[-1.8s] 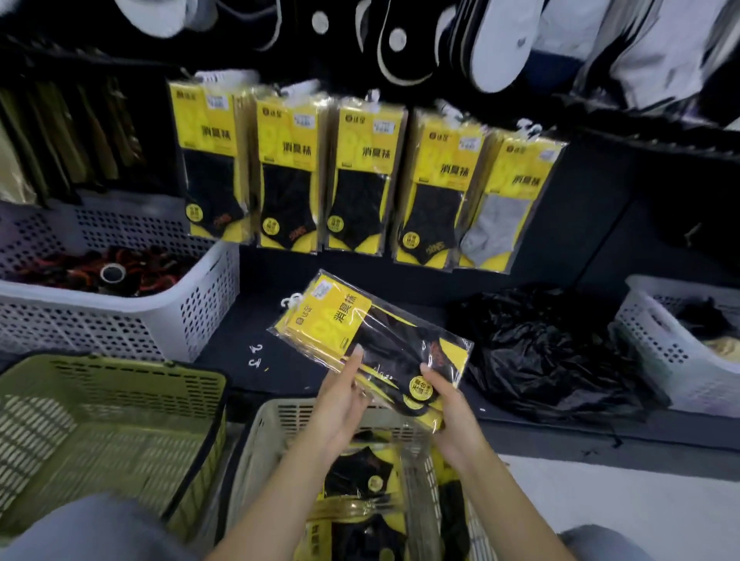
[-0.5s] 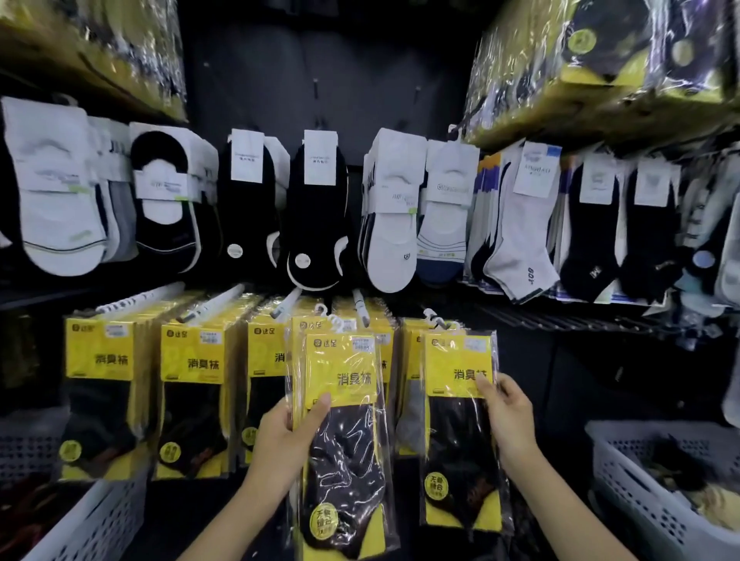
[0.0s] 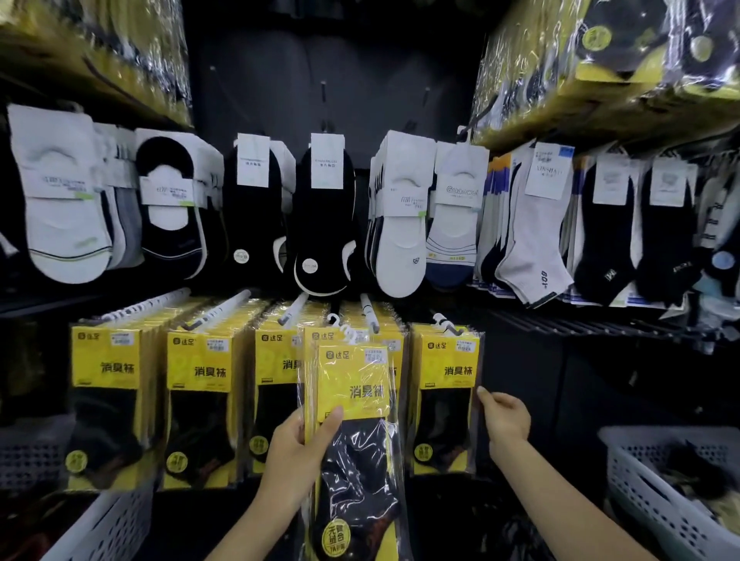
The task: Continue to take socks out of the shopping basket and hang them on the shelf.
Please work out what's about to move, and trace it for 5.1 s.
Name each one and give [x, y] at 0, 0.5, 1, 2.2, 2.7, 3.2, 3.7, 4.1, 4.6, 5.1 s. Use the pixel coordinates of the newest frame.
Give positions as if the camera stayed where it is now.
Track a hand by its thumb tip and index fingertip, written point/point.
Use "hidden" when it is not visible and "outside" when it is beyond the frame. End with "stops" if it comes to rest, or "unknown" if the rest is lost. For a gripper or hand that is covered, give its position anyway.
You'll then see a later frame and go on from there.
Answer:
black socks in yellow pack: [356, 457] [379, 490] [463, 474] [449, 403] [449, 403] [449, 403] hidden hidden hidden hidden
black socks in yellow pack: hidden [331, 426] [362, 466] [376, 457] [431, 461] [478, 427] [444, 405] [448, 411] [448, 411] hidden
white socks in yellow pack: hidden hidden hidden hidden [348, 434] [342, 434] [349, 444] [372, 452] [465, 459] [460, 431]
left hand: [339, 408]/[338, 421] [368, 439]/[354, 425] [344, 410]/[345, 438] [354, 404]/[358, 410] [333, 397]/[351, 411] [328, 394]/[345, 406] [333, 400]/[341, 425] [358, 405]/[369, 430] [435, 412]/[433, 398] [433, 409]/[432, 392]
right hand: [478, 385]/[484, 394] [389, 421]/[395, 411] [486, 407]/[483, 395] [428, 393]/[422, 395] [451, 405]/[444, 401] [485, 369]/[480, 360] [463, 373]/[470, 386] [457, 379]/[457, 383] [491, 407]/[482, 411] [473, 384]/[468, 389]

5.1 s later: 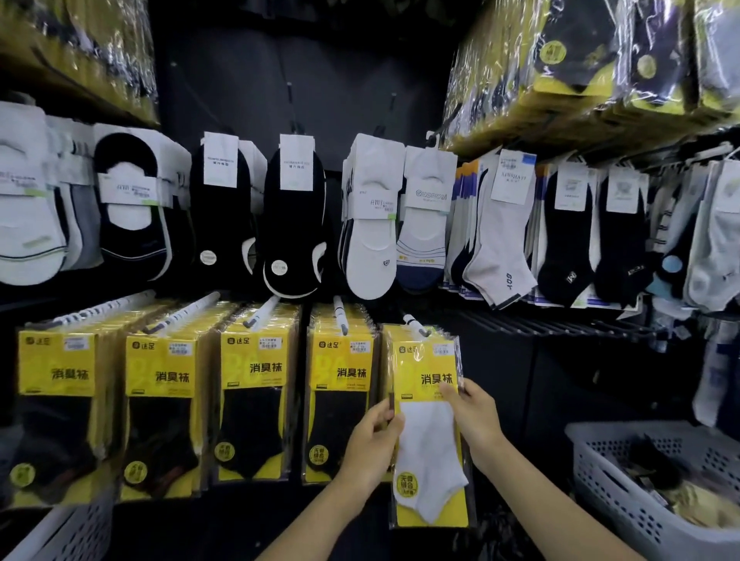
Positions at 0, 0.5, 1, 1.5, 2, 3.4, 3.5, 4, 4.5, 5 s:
white socks in yellow pack: [429, 431] [421, 406] [421, 406] [421, 406] [421, 406] [421, 406] [421, 406] hidden hidden hidden
black socks in yellow pack: hidden hidden outside outside outside [425, 524] [440, 482] [410, 406] [395, 366] [380, 358]
black socks in yellow pack: hidden hidden hidden hidden hidden outside outside [289, 420] [290, 395] [261, 483]
left hand: [401, 410]/[400, 393] [334, 540]/[319, 512] outside outside outside [280, 460]/[283, 453] [278, 433]/[279, 432] [291, 397]/[292, 399] [291, 393]/[294, 391] [322, 413]/[315, 413]
right hand: [441, 384]/[437, 389] [416, 519]/[422, 509] outside outside outside [449, 442]/[437, 443] [460, 412]/[451, 424] [430, 368]/[425, 372] [425, 371]/[431, 374] [357, 408]/[358, 414]

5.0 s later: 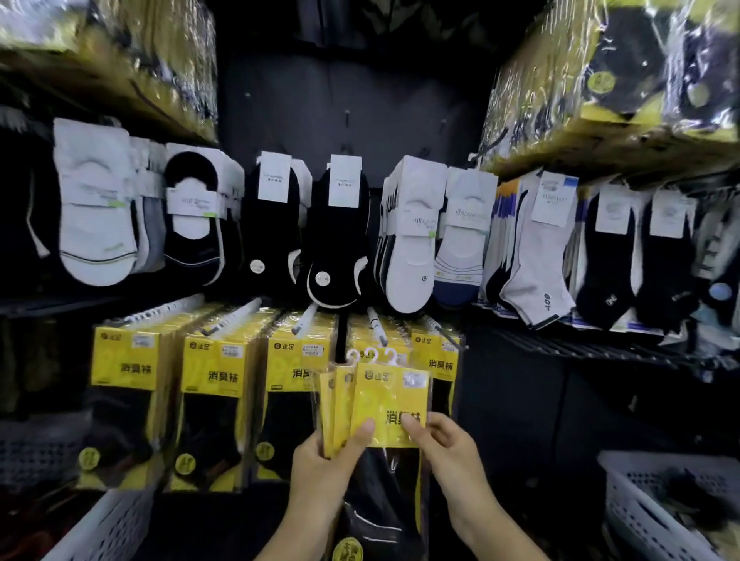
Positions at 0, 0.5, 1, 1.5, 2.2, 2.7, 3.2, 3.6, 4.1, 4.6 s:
black socks in yellow pack: [385, 465] [488, 488] [480, 439] [437, 397] [459, 400] [459, 400] hidden hidden hidden hidden
grey socks in yellow pack: hidden [349, 464] [364, 436] [366, 457] [474, 504] [484, 448] [447, 410] [449, 371] [449, 371] hidden
black socks in yellow pack: hidden hidden hidden [322, 393] [365, 474] [368, 460] [378, 463] [407, 478] [461, 472] [455, 438]
left hand: [368, 419]/[359, 420] [319, 394]/[321, 441] [327, 387]/[341, 421] [345, 407]/[350, 414] [353, 407]/[364, 417] [363, 397]/[375, 412] [376, 402]/[385, 413] [401, 411]/[413, 422] [441, 407]/[439, 398] [433, 392]/[424, 378]
right hand: [399, 418]/[398, 423] [488, 432]/[479, 431] [479, 395]/[470, 396] [461, 408]/[470, 409] [482, 425]/[478, 421] [483, 381]/[478, 376] [465, 372]/[475, 386] [447, 397]/[432, 410] [490, 397]/[480, 399] [467, 370]/[461, 375]

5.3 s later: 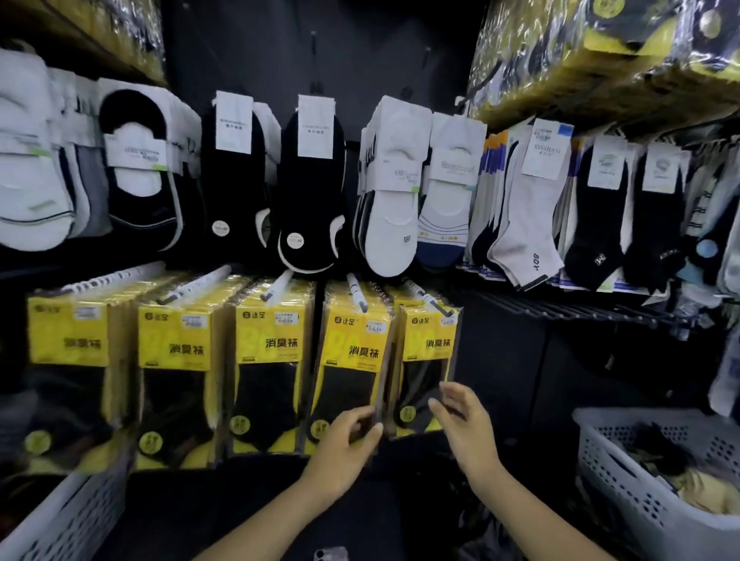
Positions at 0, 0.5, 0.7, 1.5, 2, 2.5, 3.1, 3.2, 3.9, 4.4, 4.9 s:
black socks in yellow pack: hidden outside outside outside outside outside [410, 510] [424, 507] [450, 399] [427, 372] [427, 372]
black socks in yellow pack: hidden hidden hidden hidden hidden hidden [330, 530] [347, 523] [351, 427] [334, 451] [384, 464]
left hand: [382, 419]/[377, 400] outside outside outside outside outside/[294, 547] [380, 476]/[361, 451] [358, 443]/[356, 446] [331, 369]/[332, 364] [325, 388]/[323, 405] [341, 378]/[355, 403]
right hand: [427, 399]/[435, 386] outside outside outside outside outside [424, 452]/[420, 455] [435, 440]/[427, 440] [462, 366]/[461, 373] [437, 375]/[430, 378] [411, 382]/[402, 383]

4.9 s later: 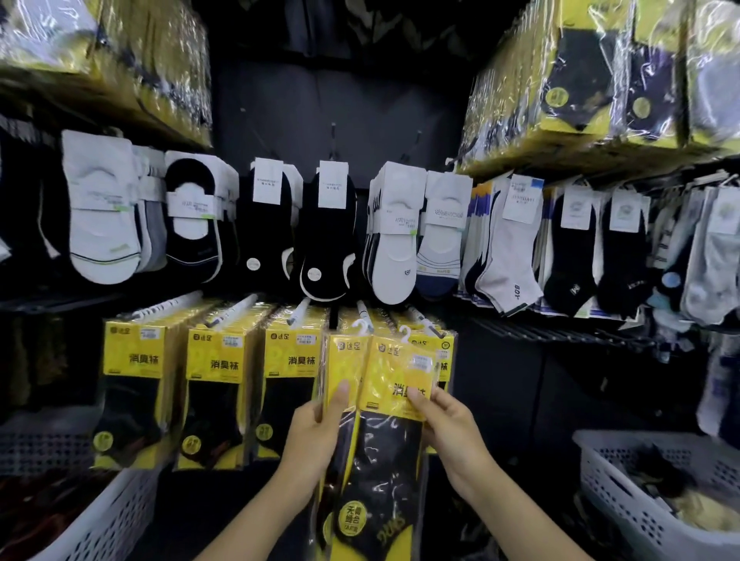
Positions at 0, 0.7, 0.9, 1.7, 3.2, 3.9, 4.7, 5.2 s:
black socks in yellow pack: [383, 451] [449, 413] [433, 408] [432, 363] hidden hidden hidden hidden
black socks in yellow pack: [338, 434] [358, 429] [361, 427] [366, 434] [426, 398] [420, 362] hidden hidden
grey socks in yellow pack: hidden hidden hidden [337, 365] [359, 438] [452, 446] [432, 399] [437, 404]
left hand: [351, 384]/[361, 406] [347, 376]/[351, 402] [351, 377]/[330, 410] [364, 380]/[363, 385] [352, 380]/[364, 397] [426, 400]/[418, 390] [407, 418]/[397, 408] outside
right hand: [406, 390]/[399, 391] [460, 369]/[453, 366] [447, 369]/[442, 371] [403, 373]/[401, 374] [453, 376]/[453, 381] [477, 390]/[469, 394] [455, 388]/[464, 391] outside

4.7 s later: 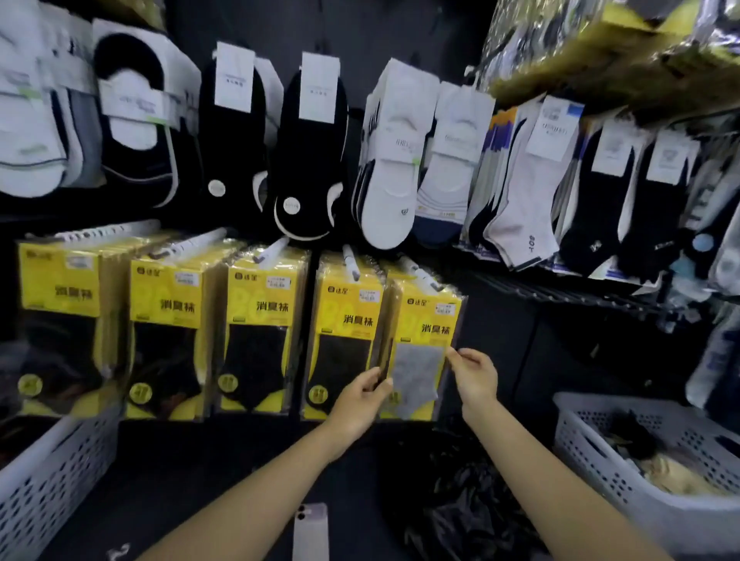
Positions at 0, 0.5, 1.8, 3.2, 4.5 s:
black socks in yellow pack: hidden outside outside outside [430, 414]
grey socks in yellow pack: hidden outside outside outside [322, 406]
left hand: [392, 377]/[381, 364] outside outside outside [314, 341]/[289, 383]
right hand: [448, 347]/[457, 350] outside outside outside [460, 358]/[454, 369]

